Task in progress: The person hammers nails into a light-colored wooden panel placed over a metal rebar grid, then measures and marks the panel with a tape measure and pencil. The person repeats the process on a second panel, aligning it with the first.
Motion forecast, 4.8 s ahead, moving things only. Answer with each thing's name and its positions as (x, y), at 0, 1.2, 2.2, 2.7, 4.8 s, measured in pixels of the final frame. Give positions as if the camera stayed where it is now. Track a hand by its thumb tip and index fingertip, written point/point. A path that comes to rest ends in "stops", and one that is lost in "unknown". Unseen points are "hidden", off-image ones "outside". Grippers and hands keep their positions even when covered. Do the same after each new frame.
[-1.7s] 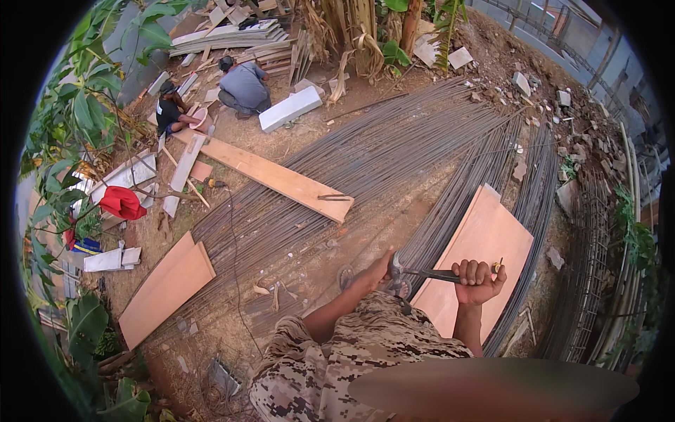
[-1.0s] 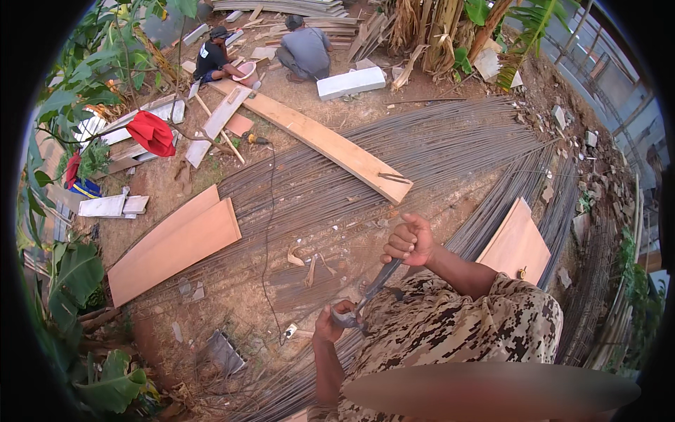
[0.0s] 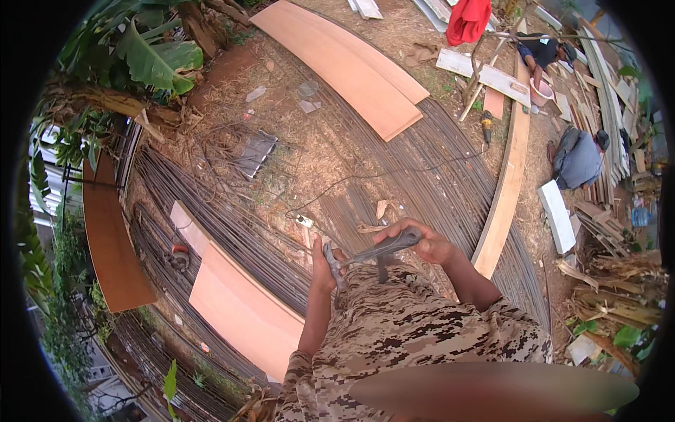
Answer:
claw hammer with dark grip: (367, 254) (172, 208) (123, 241) (112, 263) (145, 276)
left hand: (312, 235)/(337, 258) (195, 276)/(205, 276) (199, 245)/(205, 236) (177, 244)/(183, 238) (159, 255)/(162, 263)
right hand: (413, 238)/(391, 236) (165, 195)/(169, 197) (118, 241)/(120, 237) (106, 266)/(106, 261) (160, 292)/(158, 287)

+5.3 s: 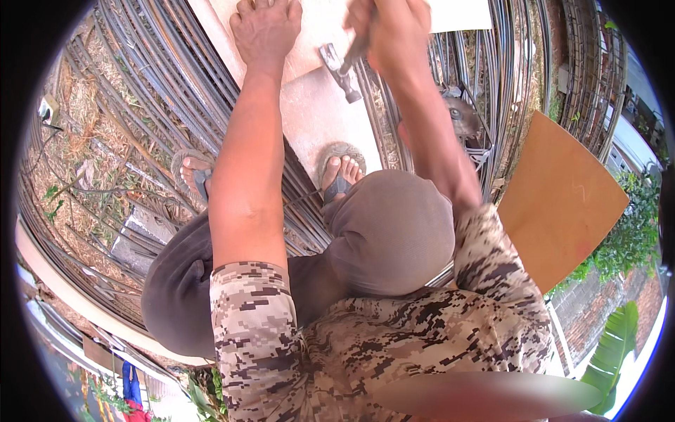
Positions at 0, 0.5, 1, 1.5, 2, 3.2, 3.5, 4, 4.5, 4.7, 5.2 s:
claw hammer with dark grip: (351, 55) (356, 63) (353, 85) (372, 81) (364, 58) (423, 23) (398, 87) (337, 78) (371, 55) (405, 49) (357, 165)
metal nail: hidden hidden hidden hidden hidden hidden hidden (278, 110) (319, 133) (348, 149) (278, 142)
left hand: (293, 2)/outside (287, 2)/outside outside (279, 19)/(263, 3) (276, 22)/(266, 5) (338, 62)/(332, 60) (334, 111)/(329, 111) (273, 107)/(275, 115) (288, 110)/(302, 110) (312, 157)/(314, 164) (329, 176)/(284, 172)
right hand: outside (354, 7)/(359, 45) (304, 126)/(324, 110) (373, 147)/(384, 146) (424, 116)/(391, 119) (510, 3)/(488, 17) (465, 59)/(448, 67) (423, 70)/(414, 79) (480, 51)/(469, 56) (526, 63)/(518, 64) (331, 151)/(317, 147)

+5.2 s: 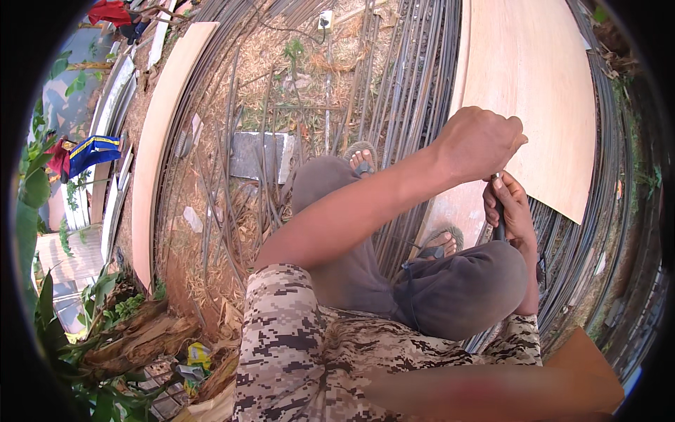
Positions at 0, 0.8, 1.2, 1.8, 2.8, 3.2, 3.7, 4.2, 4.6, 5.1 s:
claw hammer with dark grip: (498, 200) (470, 168) (476, 175) (490, 160) (489, 164) (499, 162) (512, 211) (531, 201) (504, 218) (464, 220)
narrow plywood strip: (491, 58) (491, 58) (491, 58) (491, 58) (491, 38) (504, 43) (523, 63) (540, 75) (547, 90) (537, 28)
metal nail: (492, 147) (458, 92) (472, 114) (471, 167) hidden hidden hidden (493, 131) stops
left hand: (519, 144)/(500, 141) (454, 74)/(455, 89) (465, 111)/(452, 122) (465, 171)/(454, 165) (444, 116)/(433, 127) (447, 105)/(442, 125) (480, 158)/(468, 166) (485, 143)/(470, 150) (453, 90)/(437, 103) (462, 98)/(444, 108)
right hand: (496, 178)/(486, 179) (477, 154)/(461, 147) (484, 169)/(477, 156) (492, 174)/(493, 149) (487, 164)/(497, 164) (500, 152)/(499, 159) (513, 200)/(514, 208) (531, 194)/(531, 202) (517, 211)/(515, 218) (462, 227)/(470, 224)

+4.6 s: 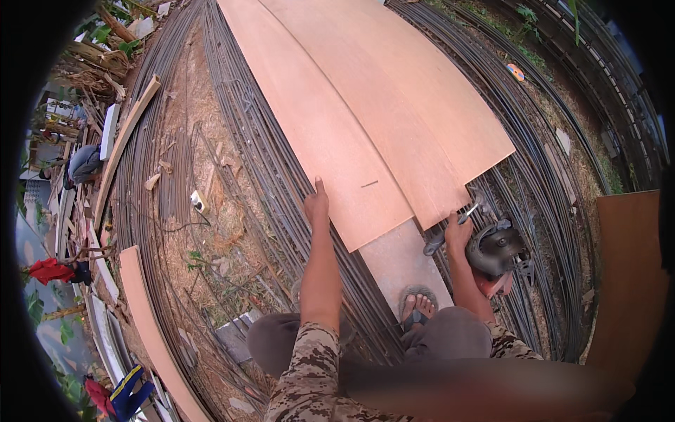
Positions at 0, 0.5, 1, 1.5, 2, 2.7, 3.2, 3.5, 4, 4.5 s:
claw hammer with dark grip: (451, 226) (420, 267) stops
narrow plywood strip: (374, 100) (348, 44) stops
large plywood sheet: (332, 121) (332, 121) (332, 121) (332, 121) (332, 121) (332, 121) (332, 121) (289, 41) (272, 41) (245, 46)
left hand: (318, 182)/(319, 202) (330, 181)/(329, 198) (269, 300)/(273, 306) (133, 296)/(135, 295) (81, 87)/(98, 94) (148, 35)/(150, 43) (211, 38)/(212, 47) (243, 25)/(248, 32) (232, 29)/(235, 34) (212, 43)/(217, 48)
right hand: (454, 211)/(459, 217) (419, 277)/(425, 266) (401, 288)/(415, 286) (104, 244)/(125, 234) (84, 92)/(88, 99) (158, 12)/(153, 21) (231, 65)/(233, 74) (269, 69)/(269, 78) (244, 77)/(238, 82) (227, 94)/(222, 101)

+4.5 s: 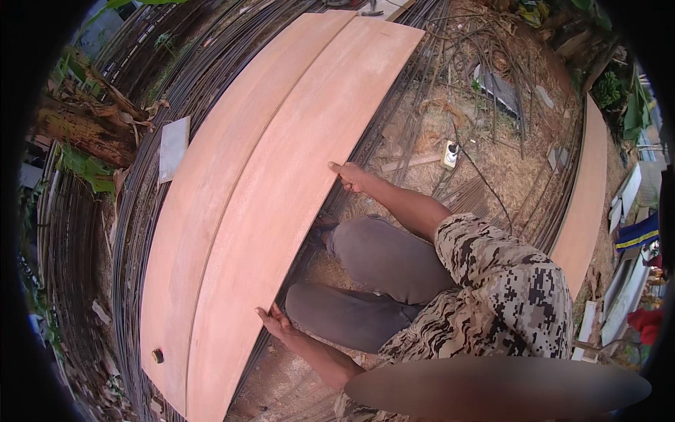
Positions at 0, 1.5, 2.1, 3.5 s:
large plywood sheet: (253, 206) (241, 273) (244, 275) (276, 217)
left hand: (256, 311)/(262, 305) (266, 335)/(276, 325) (272, 343)/(276, 334) (283, 370)/(291, 354)
right hand: (329, 163)/(338, 173) (382, 154)/(386, 168) (385, 154)/(392, 166) (372, 218)/(388, 230)

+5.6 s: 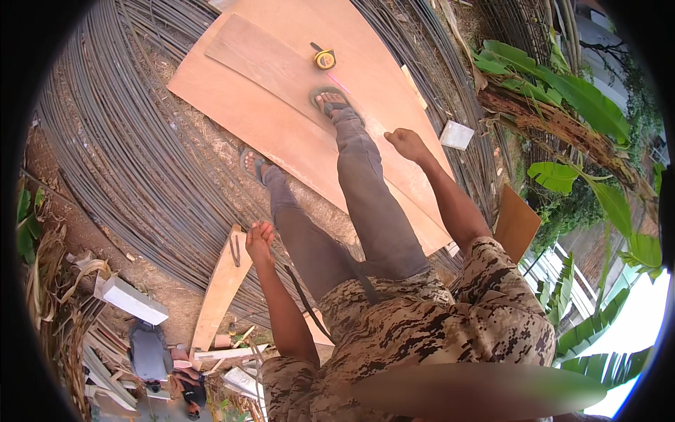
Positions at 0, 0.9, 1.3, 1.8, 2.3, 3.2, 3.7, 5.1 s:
narrow plywood strip: (306, 90) (306, 90) (306, 90) (306, 90) (306, 90) (303, 77) (350, 36) (322, 87)
large plywood sheet: (290, 127) (274, 109) (277, 112) (292, 118) stops
yellow and black tape measure: (325, 60) (326, 55) (326, 56) (326, 58) (264, 147) (270, 140) (270, 140) (272, 126)
pink pencil: (335, 81) (335, 81) (335, 81) (335, 81) (339, 82) (340, 78) (366, 45) hidden
left hand: (253, 224)/(259, 223) (273, 148)/(265, 155) (255, 151)/(263, 160) (314, 91)/(301, 98) (269, 140)/(258, 153) (303, 97)/(292, 106) (317, 90)/(312, 91) (273, 123)/(261, 129)
right hand: (386, 136)/(396, 145) (320, 65)/(339, 48) (322, 66)/(340, 49) (326, 69)/(332, 52) (347, 85)/(349, 82) (346, 81)/(350, 80) (366, 50)/(370, 48) unknown

